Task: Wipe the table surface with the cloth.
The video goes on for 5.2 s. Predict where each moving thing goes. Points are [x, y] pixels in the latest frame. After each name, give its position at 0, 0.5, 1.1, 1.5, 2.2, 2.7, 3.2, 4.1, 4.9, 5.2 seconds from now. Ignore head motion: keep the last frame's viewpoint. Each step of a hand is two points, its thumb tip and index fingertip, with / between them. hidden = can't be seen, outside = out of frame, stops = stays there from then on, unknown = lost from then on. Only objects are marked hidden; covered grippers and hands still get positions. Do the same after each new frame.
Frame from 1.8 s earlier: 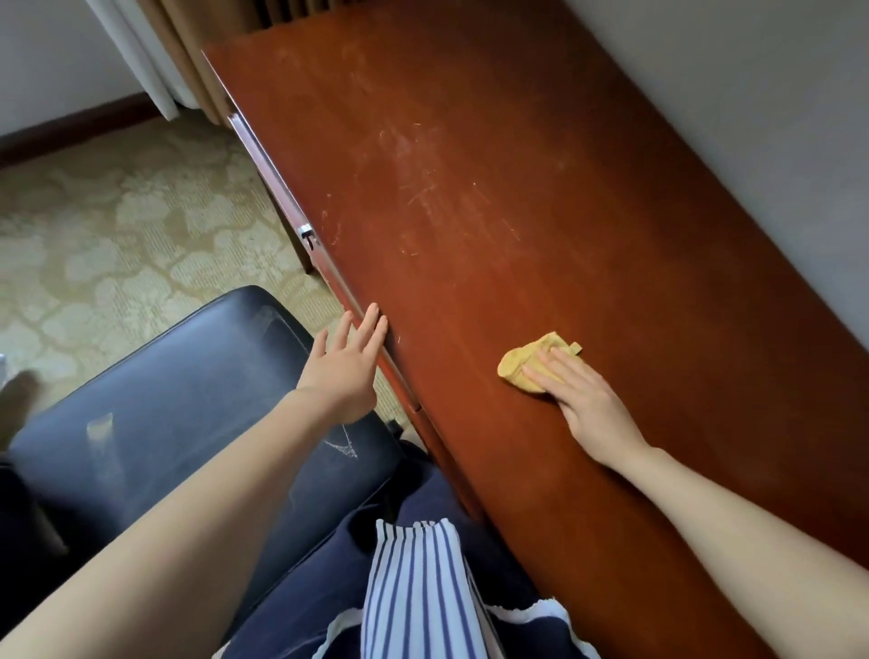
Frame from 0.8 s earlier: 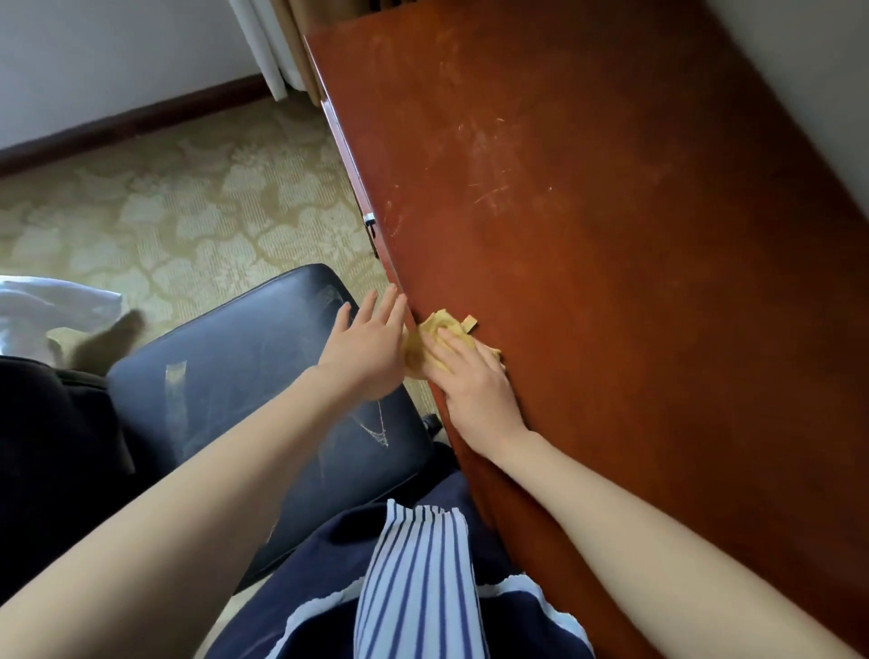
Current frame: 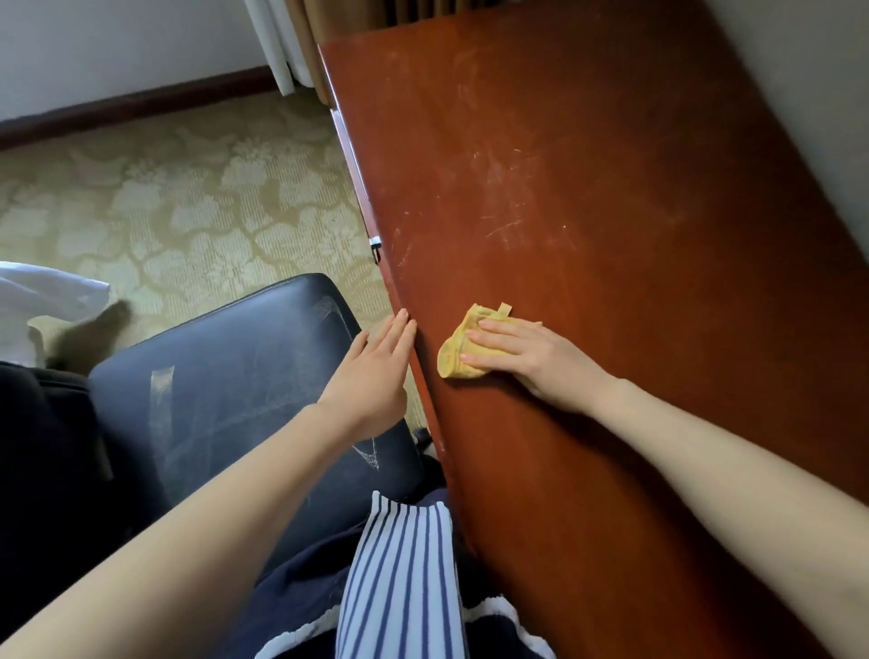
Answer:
yellow cloth: [475, 342] [401, 234] [474, 455] [589, 553] [748, 504] [739, 505] [719, 458] [606, 280] [785, 314] [784, 259]
left hand: [391, 379]/[411, 309] [338, 399]/[348, 323] [411, 428]/[440, 362] [524, 471]/[572, 420] [596, 434]/[625, 386] [606, 433]/[637, 388] [635, 400]/[664, 381] [641, 225]/[697, 235] [651, 251]/[702, 257] [614, 225]/[668, 229]
right hand: [508, 363]/[471, 353] [412, 255]/[382, 229] [483, 492]/[458, 450] [588, 610]/[571, 553] [729, 529]/[737, 486] [716, 528]/[732, 481] [698, 485]/[710, 442] [585, 297]/[590, 265] [761, 334]/[784, 307] [758, 279]/[781, 243]

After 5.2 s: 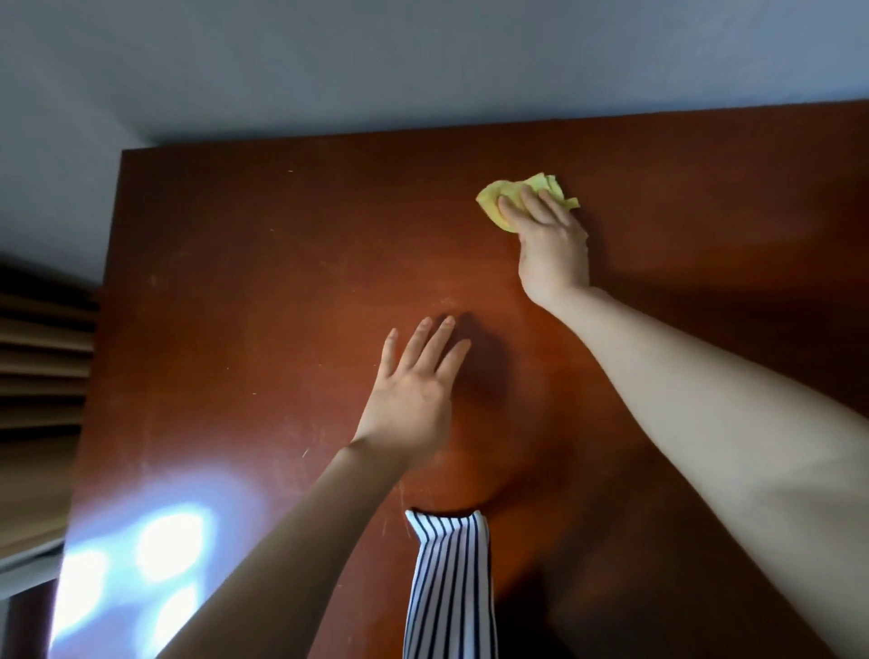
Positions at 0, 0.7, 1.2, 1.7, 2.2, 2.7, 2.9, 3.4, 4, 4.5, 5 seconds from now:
yellow cloth: [523, 201] [411, 448] [535, 500] [640, 311] [509, 377] [418, 563] [436, 612] [551, 517] [336, 566] [471, 634] [564, 500]
left hand: [440, 378]/[464, 322] [319, 470]/[350, 413] [380, 486]/[419, 430] [437, 415]/[447, 360] [416, 430]/[440, 377] [343, 544]/[387, 493] [341, 567]/[386, 514] [312, 549]/[351, 491] [280, 549]/[321, 494] [351, 572]/[391, 516] [350, 570]/[387, 511]
right hand: [534, 232]/[502, 194] [435, 499]/[391, 455] [529, 544]/[523, 489] [630, 344]/[625, 295] [518, 420]/[490, 371] [427, 619]/[400, 555] outside/[423, 608] [546, 550]/[544, 489] [331, 610]/[294, 560] outside/[454, 647] [565, 535]/[557, 477]

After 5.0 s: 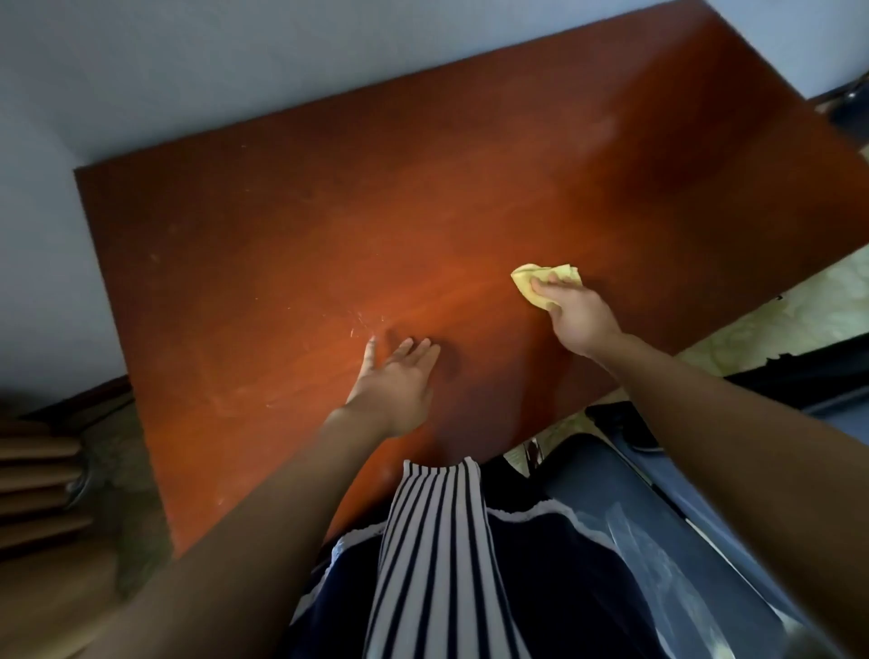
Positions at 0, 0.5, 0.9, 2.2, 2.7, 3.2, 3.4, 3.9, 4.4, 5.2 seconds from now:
yellow cloth: [546, 284] [392, 345] [425, 422] [365, 244] [485, 289] [426, 170] [369, 124] [286, 176] [418, 154] [393, 93]
left hand: [429, 379]/[435, 335] [334, 352]/[334, 307] [383, 359]/[392, 310] [347, 292]/[345, 276] [376, 273]/[366, 237] [363, 243]/[361, 207] [362, 236]/[356, 196] [362, 240]/[357, 201] [366, 241]/[359, 208] [363, 243]/[351, 202]
right hand: [557, 302]/[535, 275] [410, 368]/[368, 350] [454, 463]/[413, 440] [400, 253]/[355, 257] [524, 285]/[478, 299] [461, 174]/[420, 174] [396, 133]/[361, 125] [314, 182]/[270, 187] [452, 165]/[412, 158] [409, 117]/[376, 93]

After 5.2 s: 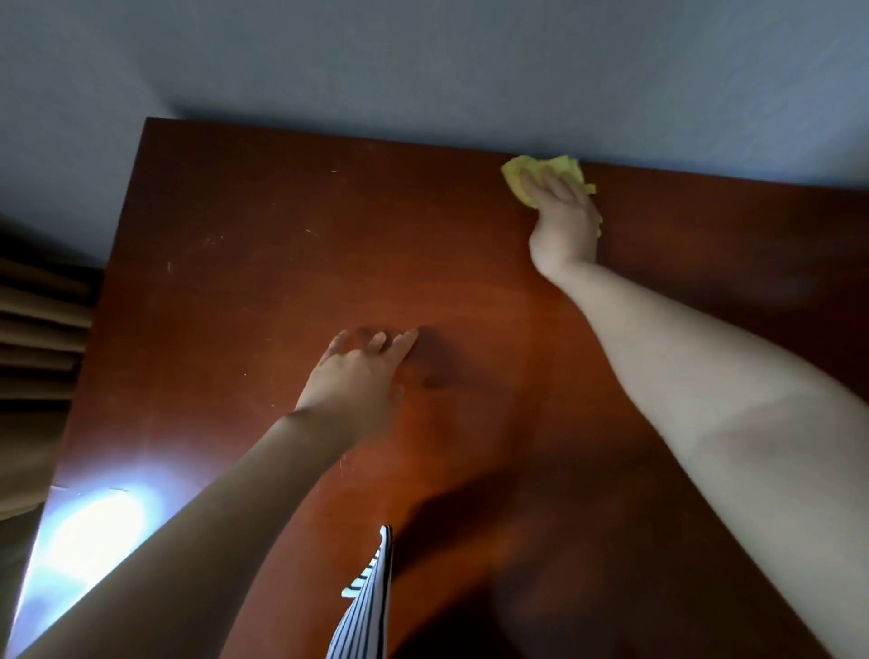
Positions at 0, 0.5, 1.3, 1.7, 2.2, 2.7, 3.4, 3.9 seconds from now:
yellow cloth: [546, 181] [487, 328] [613, 179] [433, 153] [291, 215] [378, 379] [474, 226] [375, 146]
left hand: [399, 371]/[413, 311] [404, 372]/[416, 315] [412, 364]/[424, 303] [412, 355]/[421, 300] [329, 367]/[349, 325] [326, 368]/[338, 316] [394, 393]/[374, 288] [388, 393]/[374, 289]
right hand: [549, 219]/[526, 170] [518, 361]/[469, 338] [627, 210]/[601, 168] [449, 178]/[415, 147] [323, 237]/[264, 216] [399, 418]/[347, 414] [507, 256]/[462, 226] [388, 168]/[356, 142]

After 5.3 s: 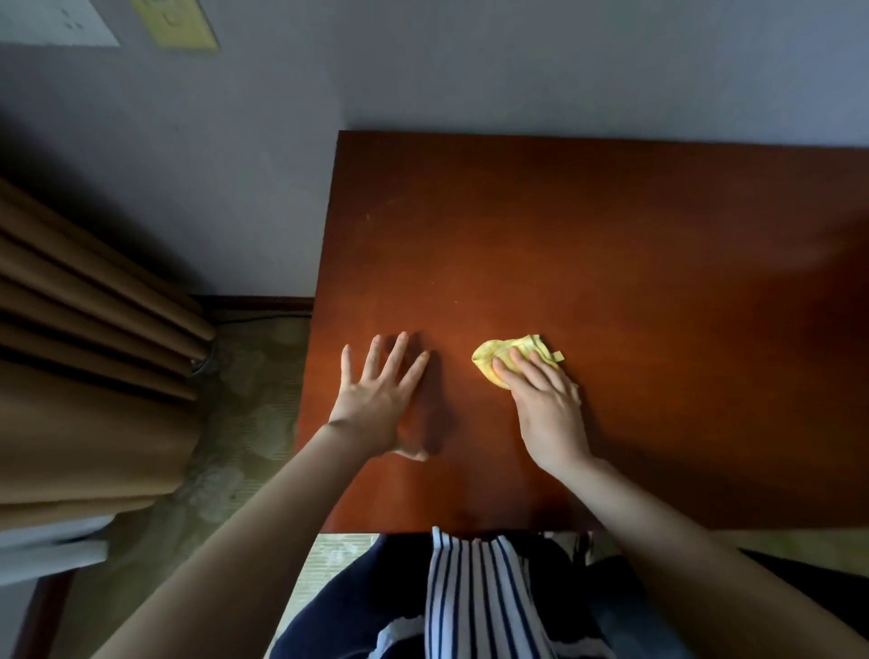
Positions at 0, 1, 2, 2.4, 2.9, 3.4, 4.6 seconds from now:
yellow cloth: [515, 360] [456, 267] [383, 387] [404, 460] [610, 432] [455, 416] [580, 440]
left hand: [429, 457]/[424, 344] [388, 458]/[391, 342] [317, 469]/[351, 370] [323, 530]/[369, 424] [329, 534]/[360, 415] [326, 537]/[360, 416] [306, 529]/[360, 417]
right hand: [519, 392]/[495, 361] [478, 286]/[444, 268] [374, 424]/[367, 380] [380, 510]/[386, 448] [605, 473]/[601, 413] [447, 459]/[439, 396] [562, 471]/[568, 420]

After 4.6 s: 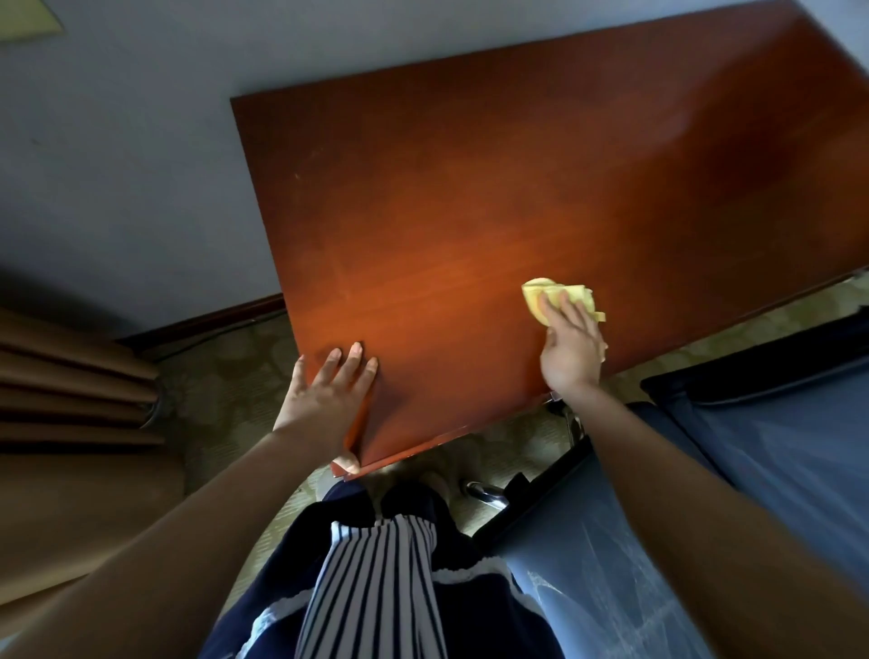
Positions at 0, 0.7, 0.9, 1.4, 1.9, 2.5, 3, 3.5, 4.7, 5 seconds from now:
yellow cloth: [561, 302] [499, 390] [586, 349] [622, 302] [403, 378] [320, 369] [320, 318] [339, 433] [291, 212] [375, 259]
left hand: [360, 463]/[370, 349] [357, 461]/[369, 350] [356, 460]/[369, 350] [361, 468]/[371, 350] [353, 432]/[324, 360] [263, 432]/[240, 387] [239, 409]/[226, 358] [291, 375]/[271, 327] [337, 320]/[267, 283] [364, 292]/[270, 250]
right hand: [555, 333]/[545, 290] [535, 429]/[485, 390] [612, 385]/[579, 344] [613, 326]/[607, 284] [428, 407]/[379, 382] [359, 370]/[305, 384] [347, 350]/[300, 318] [348, 478]/[322, 450] [320, 224]/[272, 221] [417, 264]/[367, 276]

